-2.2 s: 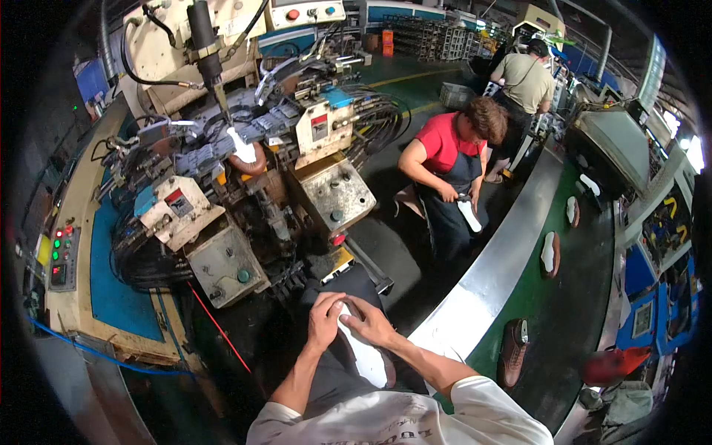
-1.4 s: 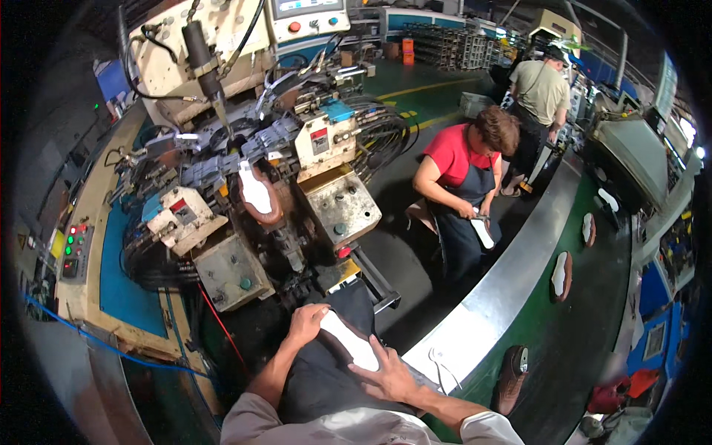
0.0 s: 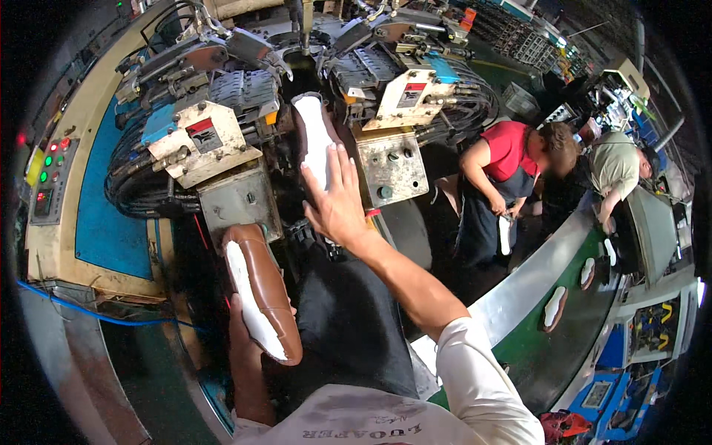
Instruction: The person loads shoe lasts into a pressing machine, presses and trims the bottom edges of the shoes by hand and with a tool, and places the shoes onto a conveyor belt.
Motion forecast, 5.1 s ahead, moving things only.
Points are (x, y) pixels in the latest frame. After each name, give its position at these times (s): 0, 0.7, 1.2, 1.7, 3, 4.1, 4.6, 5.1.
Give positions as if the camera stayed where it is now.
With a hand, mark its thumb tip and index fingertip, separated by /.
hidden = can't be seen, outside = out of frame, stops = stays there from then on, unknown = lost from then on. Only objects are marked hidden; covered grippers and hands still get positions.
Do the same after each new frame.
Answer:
brown shoe on last with white insole: (261, 294) (289, 241) (294, 232) (313, 314) hidden hidden hidden hidden
brown shoe on last with white insole: (318, 145) (306, 94) hidden hidden hidden hidden (333, 177) (333, 177)
brown shoe on last with white insole: (489, 381) (489, 381) (489, 381) (489, 381) (469, 391) (378, 329) (373, 348) (373, 344)
left hand: (231, 293)/(274, 283) (258, 274)/(284, 270) (263, 250)/(280, 246) (292, 310)/(283, 275) (327, 293)/(326, 283) (363, 340)/(368, 320) (378, 299)/(380, 292) (378, 309)/(378, 293)
right hand: (309, 202)/(304, 164) (288, 126)/(291, 95) (292, 197)/(306, 151) (323, 304)/(316, 287) (458, 403)/(475, 403) (415, 325)/(404, 330) (389, 317)/(391, 305) (386, 324)/(391, 300)

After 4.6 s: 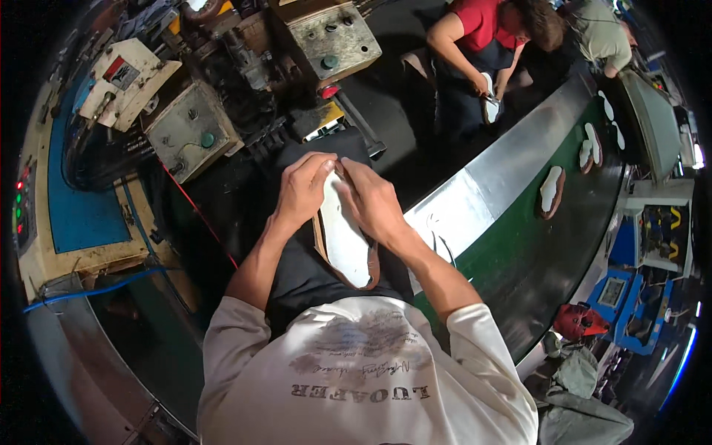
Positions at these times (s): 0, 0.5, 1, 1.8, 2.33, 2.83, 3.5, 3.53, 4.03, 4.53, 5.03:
brown shoe on last with white insole: (200, 6) (200, 6) (200, 6) (200, 6) (200, 6) (200, 6) (200, 6) (200, 6) (200, 6) (200, 6) (179, 58)
brown shoe on last with white insole: (345, 228) (356, 218) (345, 216) (338, 221) (354, 218) (349, 218) (366, 209) (365, 212) (355, 218) (378, 177) (242, 3)
left hand: (330, 163)/(332, 155) (334, 176)/(335, 160) (319, 197)/(312, 170) (314, 199)/(304, 173) (321, 197)/(315, 173) (325, 188)/(321, 162) (341, 192)/(338, 163) (342, 190)/(338, 164) (345, 249)/(335, 215) (233, 118)/(233, 111) (168, 107)/(196, 85)
right hand: (344, 178)/(345, 164) (348, 192)/(353, 167) (342, 253)/(356, 204) (338, 245)/(355, 188) (336, 212)/(344, 162) (333, 206)/(343, 164) (349, 194)/(342, 161) (350, 195)/(344, 163) (369, 258)/(367, 215) (381, 227)/(375, 187) (272, 74)/(245, 35)

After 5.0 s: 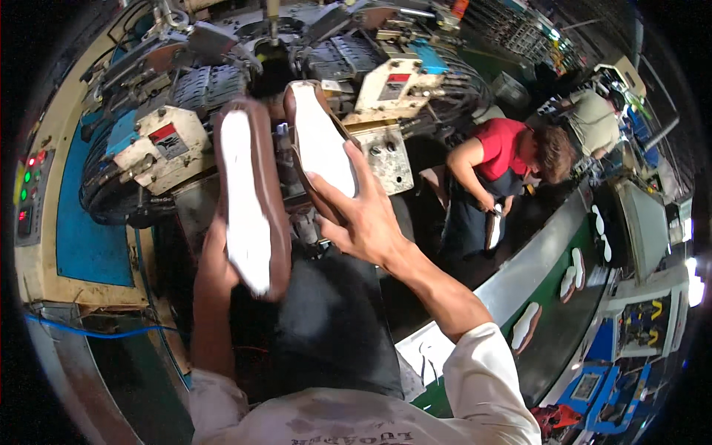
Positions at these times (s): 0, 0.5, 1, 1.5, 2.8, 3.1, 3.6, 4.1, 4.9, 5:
brown shoe on last with white insole: (251, 200) (248, 314) (276, 297) (281, 274) (156, 373) hidden hidden hidden hidden hidden
brown shoe on last with white insole: (323, 150) (290, 147) (281, 101) (275, 76) (281, 95) stops
brown shoe on last with white insole: (525, 328) (525, 328) (525, 328) (525, 328) (525, 328) (525, 328) (525, 328) (518, 347) (382, 339) (364, 354)
left hand: (218, 218)/(245, 194) (225, 326)/(246, 310) (257, 306)/(266, 284) (264, 288)/(269, 266) (166, 371)/(150, 362) (179, 331)/(177, 319) (312, 322)/(313, 311) (298, 329)/(299, 321) (344, 320)/(353, 310) (324, 334)/(334, 320)
right hand: (328, 224)/(312, 178) (293, 206)/(278, 170) (276, 153)/(267, 115) (266, 121)/(259, 85) (328, 339)/(323, 330) (373, 338)/(369, 330) (494, 375)/(502, 380) (506, 341)/(511, 343) (405, 330)/(396, 335) (391, 340)/(386, 346)

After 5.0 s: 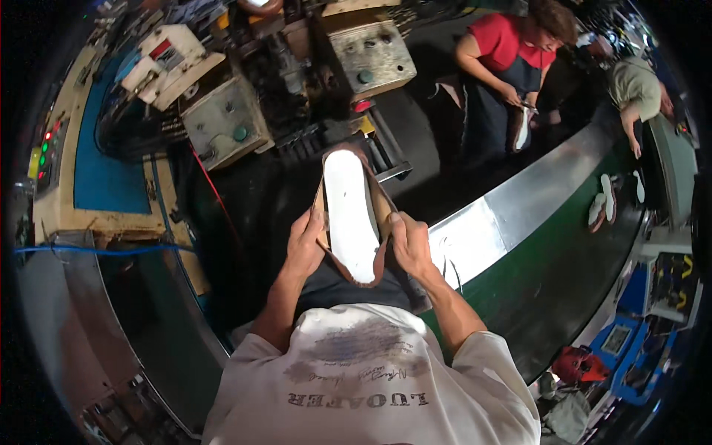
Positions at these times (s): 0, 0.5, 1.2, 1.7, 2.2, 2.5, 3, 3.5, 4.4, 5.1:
brown shoe on last with white insole: (260, 4) (260, 4) (260, 4) (260, 4) (260, 4) (260, 4) (260, 4) (260, 4) (260, 4) (286, 39)
brown shoe on last with white insole: (353, 215) (351, 225) (361, 227) (353, 227) (357, 227) (358, 227) (358, 228) (362, 234) (368, 211) (390, 105)
left hand: (319, 208)/(332, 197) (333, 180)/(340, 161) (343, 169)/(346, 165) (340, 183)/(339, 170) (341, 181)/(347, 170) (339, 181)/(341, 168) (337, 183)/(344, 168) (347, 192)/(345, 175) (361, 249)/(362, 215) (273, 29)/(278, 33)
right hand: (394, 214)/(391, 225) (367, 178)/(366, 166) (361, 188)/(375, 172) (349, 202)/(362, 177) (351, 197)/(363, 171) (350, 199)/(361, 168) (351, 201)/(355, 164) (361, 198)/(359, 169) (377, 281)/(364, 239) (391, 181)/(387, 137)

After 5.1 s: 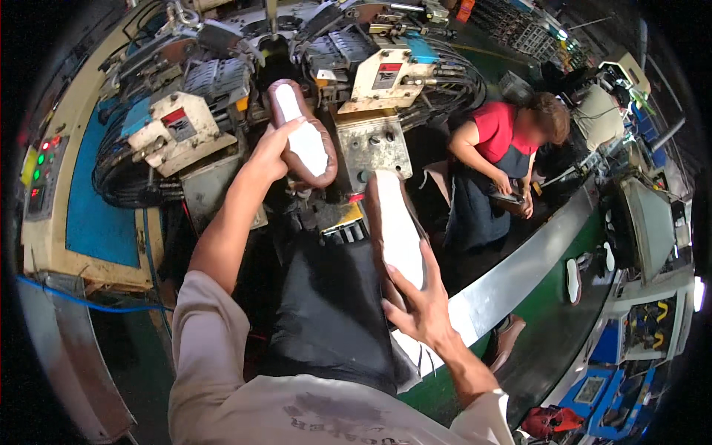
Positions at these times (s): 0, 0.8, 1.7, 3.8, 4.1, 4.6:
brown shoe on last with white insole: (303, 133) (235, 299) (261, 265) hidden hidden hidden
brown shoe on last with white insole: (398, 239) (305, 127) (285, 77) (264, 71) stops
brown shoe on last with white insole: (505, 339) (505, 339) (505, 339) (505, 339) (493, 350) (488, 349)
left hand: (292, 119)/(293, 120) (218, 301)/(251, 290) (240, 271)/(271, 271) (216, 298)/(220, 288) (277, 291)/(279, 281) (418, 291)/(419, 285)
right hand: (389, 303)/(391, 267) (295, 186)/(290, 145) (274, 120)/(270, 88) (442, 344)/(447, 337) (474, 370)/(489, 371) (458, 376)/(472, 363)

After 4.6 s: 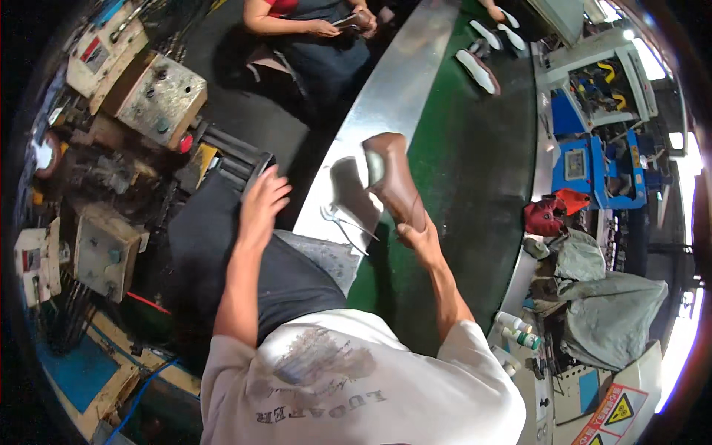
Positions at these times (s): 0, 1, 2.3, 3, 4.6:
brown shoe on last with white insole: (47, 155) (47, 155) (47, 155) (90, 193) (133, 275)
brown shoe on last with white insole: (395, 182) (165, 338) (155, 300) hidden hidden
left hand: (268, 179)/(275, 170) (187, 244)/(185, 232) (173, 249)/(159, 240) (70, 212)/(77, 197) (116, 287)/(130, 259)
right hand: (400, 228)/(410, 204) (205, 250)/(204, 224) (242, 295)/(208, 294) (125, 192)/(94, 175) (51, 179)/(38, 166)

